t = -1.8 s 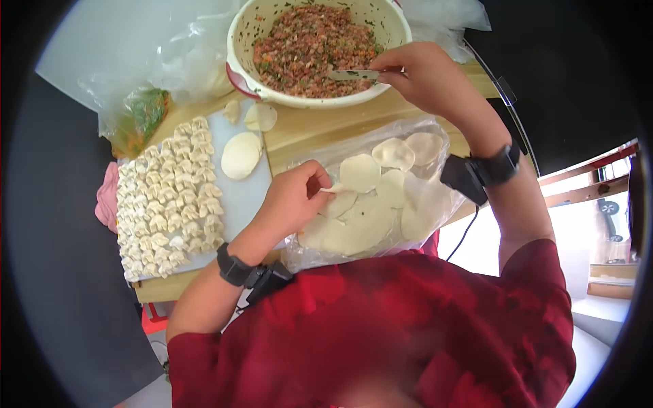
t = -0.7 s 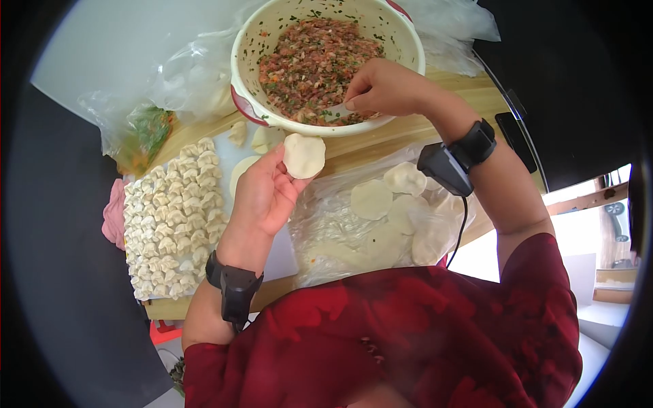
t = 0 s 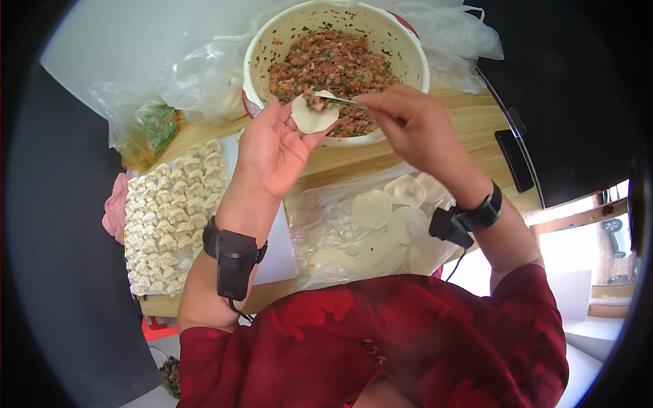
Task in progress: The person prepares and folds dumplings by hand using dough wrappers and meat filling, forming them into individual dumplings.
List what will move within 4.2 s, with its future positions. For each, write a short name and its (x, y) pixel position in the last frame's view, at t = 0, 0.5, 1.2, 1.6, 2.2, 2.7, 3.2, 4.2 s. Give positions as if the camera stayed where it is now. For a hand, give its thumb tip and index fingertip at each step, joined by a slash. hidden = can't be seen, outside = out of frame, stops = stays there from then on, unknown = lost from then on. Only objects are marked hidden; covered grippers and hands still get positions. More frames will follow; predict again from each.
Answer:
metal filling spatula: (345, 102) (359, 132) (354, 110) (353, 141) (345, 169) (346, 181) (362, 171) (371, 112)
round dumpling wrapper: (314, 112) (321, 129) (340, 149) (332, 159) (320, 203) (242, 248) (244, 230) hidden
round dumpling wrapper: (328, 260) (328, 260) (328, 260) (328, 260) (328, 260) (328, 260) (328, 260) (309, 208)
left hand: (276, 98)/(301, 89) (294, 117)/(314, 107) (331, 141)/(345, 130) (324, 162)/(326, 146) (319, 199)/(312, 197) (236, 244)/(231, 240) (240, 234)/(233, 230) (300, 213)/(293, 208)
right hand: (375, 118)/(364, 103) (383, 151)/(373, 129) (349, 140)/(359, 135) (349, 162)/(356, 153) (326, 193)/(326, 189) (349, 209)/(340, 205) (368, 197)/(363, 197) (398, 121)/(390, 122)

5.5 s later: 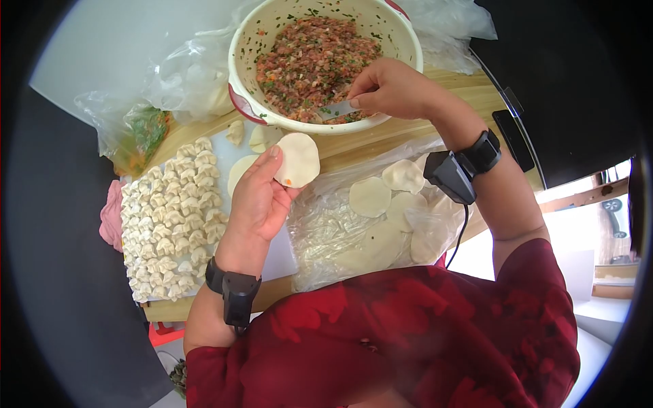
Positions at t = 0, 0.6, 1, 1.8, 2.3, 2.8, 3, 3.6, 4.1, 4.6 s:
metal filling spatula: (342, 108) (328, 106) (361, 105) (345, 112) (342, 117) (328, 148) (339, 145) (338, 111) (348, 112) (317, 150)
round dumpling wrapper: (296, 160) (296, 113) (293, 127) (292, 160) (298, 160) (293, 157) (303, 157) (316, 158) (324, 152) (311, 166)
left hand: (276, 147)/(290, 141) (264, 103)/(286, 89) (266, 117)/(285, 104) (268, 151)/(288, 140) (272, 152)/(292, 142) (264, 147)/(289, 134) (266, 145)/(296, 132) (304, 149)/(327, 134) (307, 151)/(313, 138) (302, 170)/(302, 156)
right hand: (359, 105)/(358, 103) (374, 125)/(349, 103) (394, 118)/(375, 102) (364, 108)/(357, 108) (366, 117)/(357, 115) (381, 162)/(355, 151) (368, 176)/(357, 152) (333, 149)/(343, 151) (337, 159)/(344, 151) (325, 166)/(328, 158)

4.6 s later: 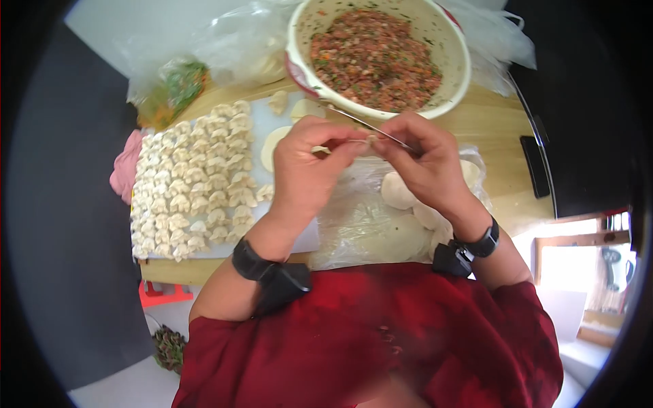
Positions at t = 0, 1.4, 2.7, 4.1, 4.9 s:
metal filling spatula: (373, 129) (394, 137) (423, 114) (415, 83) (391, 100)
round dumpling wrapper: (369, 141) hidden (261, 105) stops
round dumpling wrapper: (406, 235) (406, 235) (406, 235) (417, 218) (353, 145)
crumpled dough scrap: (278, 102) (282, 100) (363, 209) stops
left hand: (355, 145)/(357, 131) (278, 104)/(282, 87) (346, 170)/(346, 160) (411, 220)/(410, 214) (338, 128)/(348, 128)
right hand: (379, 145)/(382, 138) (401, 155)/(396, 152) (430, 139)/(424, 135) (435, 84)/(434, 83) (405, 98)/(405, 97)

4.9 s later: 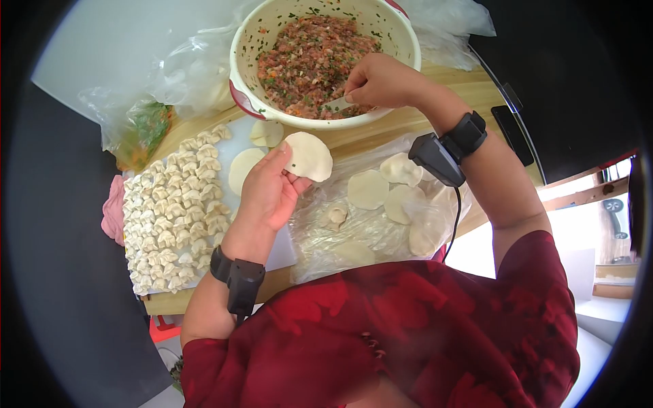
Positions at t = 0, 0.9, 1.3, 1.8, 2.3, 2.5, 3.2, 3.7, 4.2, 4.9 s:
metal filling spatula: (340, 103) (337, 83) (336, 119) (344, 103) (334, 103) (338, 100) (308, 124) (360, 101) (384, 79) (337, 97)
round dumpling wrapper: (307, 157) (298, 112) (294, 125) (316, 147) (313, 144) (317, 144) (306, 152) (220, 141) stops
left hand: (288, 144)/(301, 140) (262, 102)/(283, 92) (263, 116)/(285, 105) (288, 129)/(322, 121) (303, 133)/(324, 123) (311, 143)/(320, 131) (300, 156)/(296, 154) (214, 144)/(214, 139) (221, 149)/(220, 134) (362, 187)/(359, 180)
right hand: (353, 98)/(354, 96) (361, 89)/(356, 86) (400, 133)/(370, 113) (335, 152)/(337, 143) (331, 146)/(342, 139) (337, 143)/(344, 137) (317, 149)/(315, 144) (370, 130)/(358, 125) (402, 104)/(385, 99) (350, 94)/(350, 92)

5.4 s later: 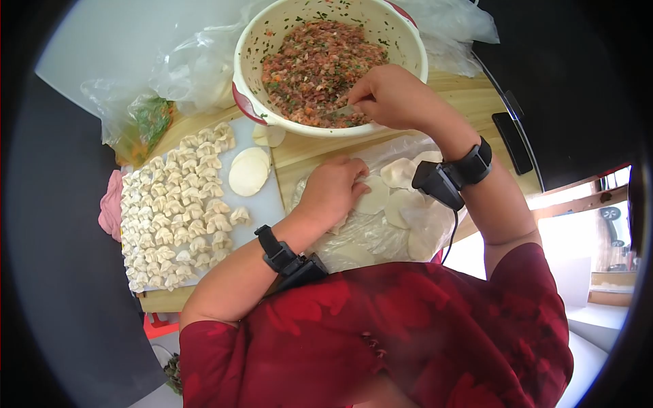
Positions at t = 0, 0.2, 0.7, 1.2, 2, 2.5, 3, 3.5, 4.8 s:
metal filling spatula: (344, 110) (340, 110) (341, 107) (346, 113) (340, 121) (341, 133) (337, 125) (339, 104) (345, 148)
round dumpling wrapper: (372, 194) (373, 196) (372, 193) (343, 176) (307, 150) (300, 142) (313, 134) (321, 131) (319, 142)
left hand: (364, 186)/(363, 177) (367, 188)/(365, 179) (370, 189)/(376, 179) (321, 166)/(329, 161) (281, 143)/(298, 136) (274, 139)/(294, 127) (283, 127)/(301, 116) (288, 123)/(310, 113) (284, 133)/(308, 121)
right hand: (366, 105)/(361, 101) (363, 106)/(357, 102) (363, 105)/(359, 99) (363, 110)/(361, 109) (366, 127)/(363, 121) (380, 146)/(367, 133) (376, 137)/(364, 126) (355, 155)/(349, 134) (352, 169)/(347, 145)

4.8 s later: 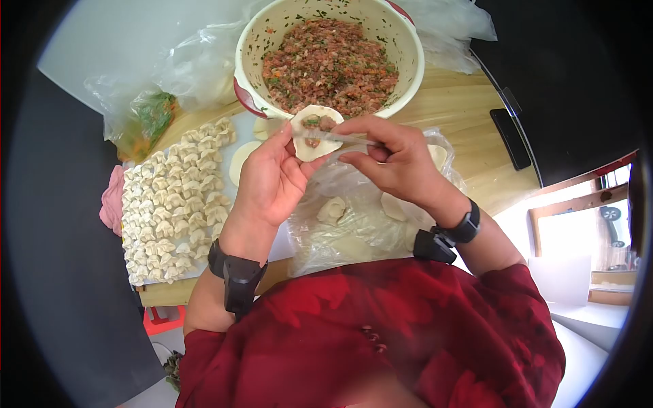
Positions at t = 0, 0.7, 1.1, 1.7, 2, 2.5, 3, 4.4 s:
metal filling spatula: (342, 138) (332, 102) (319, 126) (305, 120) (334, 109) (383, 93) (371, 92) (351, 106)
round dumpling wrapper: (316, 133) (315, 136) (317, 143) (318, 146) (255, 123) (246, 116) stops
round dumpling wrapper: (400, 203) (400, 203) (400, 203) (400, 203) (400, 203) (400, 203) (400, 203) (304, 165)
left hand: (283, 124)/(307, 114) (307, 136)/(318, 124) (311, 145)/(311, 129) (306, 147)/(304, 141) (243, 119)/(241, 116) (237, 117)/(233, 113) (380, 198)/(380, 189) (295, 152)/(305, 147)
right hand: (349, 159)/(343, 135) (333, 138)/(344, 131) (330, 140)/(337, 133) (323, 143)/(322, 139) (342, 138)/(334, 131) (386, 119)/(378, 118) (396, 99)/(391, 102) (371, 101)/(368, 104)

